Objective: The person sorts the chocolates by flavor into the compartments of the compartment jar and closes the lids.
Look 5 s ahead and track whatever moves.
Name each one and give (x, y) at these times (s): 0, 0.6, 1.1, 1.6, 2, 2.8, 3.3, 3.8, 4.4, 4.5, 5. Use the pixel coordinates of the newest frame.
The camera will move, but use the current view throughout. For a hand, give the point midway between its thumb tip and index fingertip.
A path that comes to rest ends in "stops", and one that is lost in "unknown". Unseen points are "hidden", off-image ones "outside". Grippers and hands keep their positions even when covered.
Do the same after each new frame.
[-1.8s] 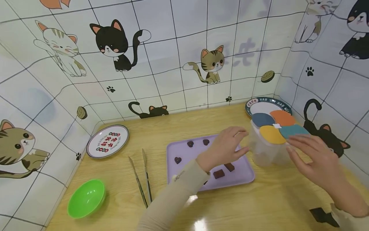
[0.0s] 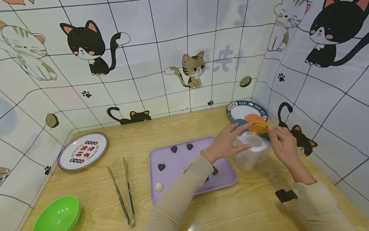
metal tongs: (124, 192) (124, 192) (124, 192) (123, 188) (123, 190) (166, 174) (182, 185) (182, 185) (180, 184) stops
left hand: (253, 136) (252, 135) (243, 148) (131, 185) (130, 190) (162, 178) (178, 189) (180, 189) (179, 187) stops
right hand: (270, 132) (261, 137) stops

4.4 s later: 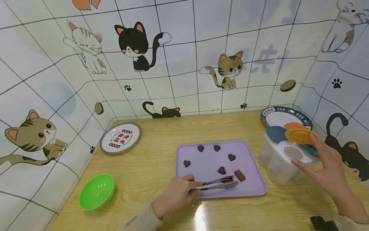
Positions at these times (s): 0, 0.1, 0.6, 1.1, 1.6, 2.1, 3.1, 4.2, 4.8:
metal tongs: (206, 185) (206, 185) (205, 184) (208, 183) (208, 181) (225, 165) (272, 152) (225, 167) (214, 179)
rectangular brown chocolate: (228, 182) (228, 182) (227, 181) (228, 182) (227, 181) (243, 167) (293, 154) hidden hidden
left hand: (204, 188) (204, 188) (203, 186) (207, 186) (206, 184) (220, 168) (263, 155) (225, 170) (214, 181)

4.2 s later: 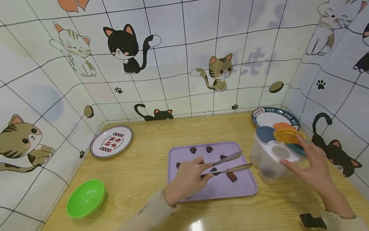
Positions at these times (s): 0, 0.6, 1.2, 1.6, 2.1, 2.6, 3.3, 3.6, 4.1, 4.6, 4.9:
metal tongs: (216, 168) (206, 180) (209, 181) (208, 182) (207, 180) (212, 162) (250, 151) (252, 153) (245, 151) (212, 149) (200, 152)
rectangular brown chocolate: (231, 176) (231, 176) (231, 176) (230, 175) (230, 173) (238, 153) (279, 144) (281, 147) hidden hidden hidden
left hand: (216, 171) (206, 183) (209, 184) (209, 184) (208, 181) (213, 164) (246, 155) (249, 156) (241, 154) (213, 152) (201, 154)

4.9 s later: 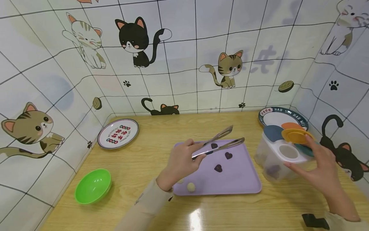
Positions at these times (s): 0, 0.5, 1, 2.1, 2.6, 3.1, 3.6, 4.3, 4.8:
metal tongs: (208, 148) (187, 156) (144, 160) (144, 170) (143, 179) stops
left hand: (208, 151) (183, 160) (144, 163) (149, 174) (251, 149) (289, 143) (290, 143) (289, 151) (288, 152)

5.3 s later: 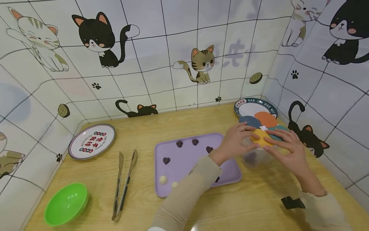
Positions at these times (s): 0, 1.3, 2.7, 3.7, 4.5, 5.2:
metal tongs: (123, 185) (123, 185) (123, 185) (123, 185) (122, 183) (112, 179)
left hand: (262, 143) (257, 144) (264, 137) (187, 151) (125, 193) (112, 187)
right hand: (269, 143) (263, 156) (283, 127) (271, 136) stops

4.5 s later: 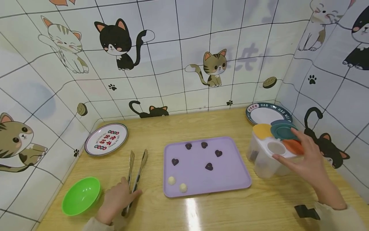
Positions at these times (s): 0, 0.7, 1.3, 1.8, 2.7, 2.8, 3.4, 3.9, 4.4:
metal tongs: (134, 180) (125, 176) (165, 170) (184, 171) (181, 169) (181, 169) (194, 161) (237, 147) (242, 150)
heart-shaped dark chocolate: (209, 167) (209, 167) (209, 167) (209, 167) (204, 162) (204, 162) (220, 152) (273, 139) hidden
left hand: (135, 190) (123, 184) (161, 175) (182, 173) (180, 174) (180, 174) (194, 164) (233, 151) (241, 151)

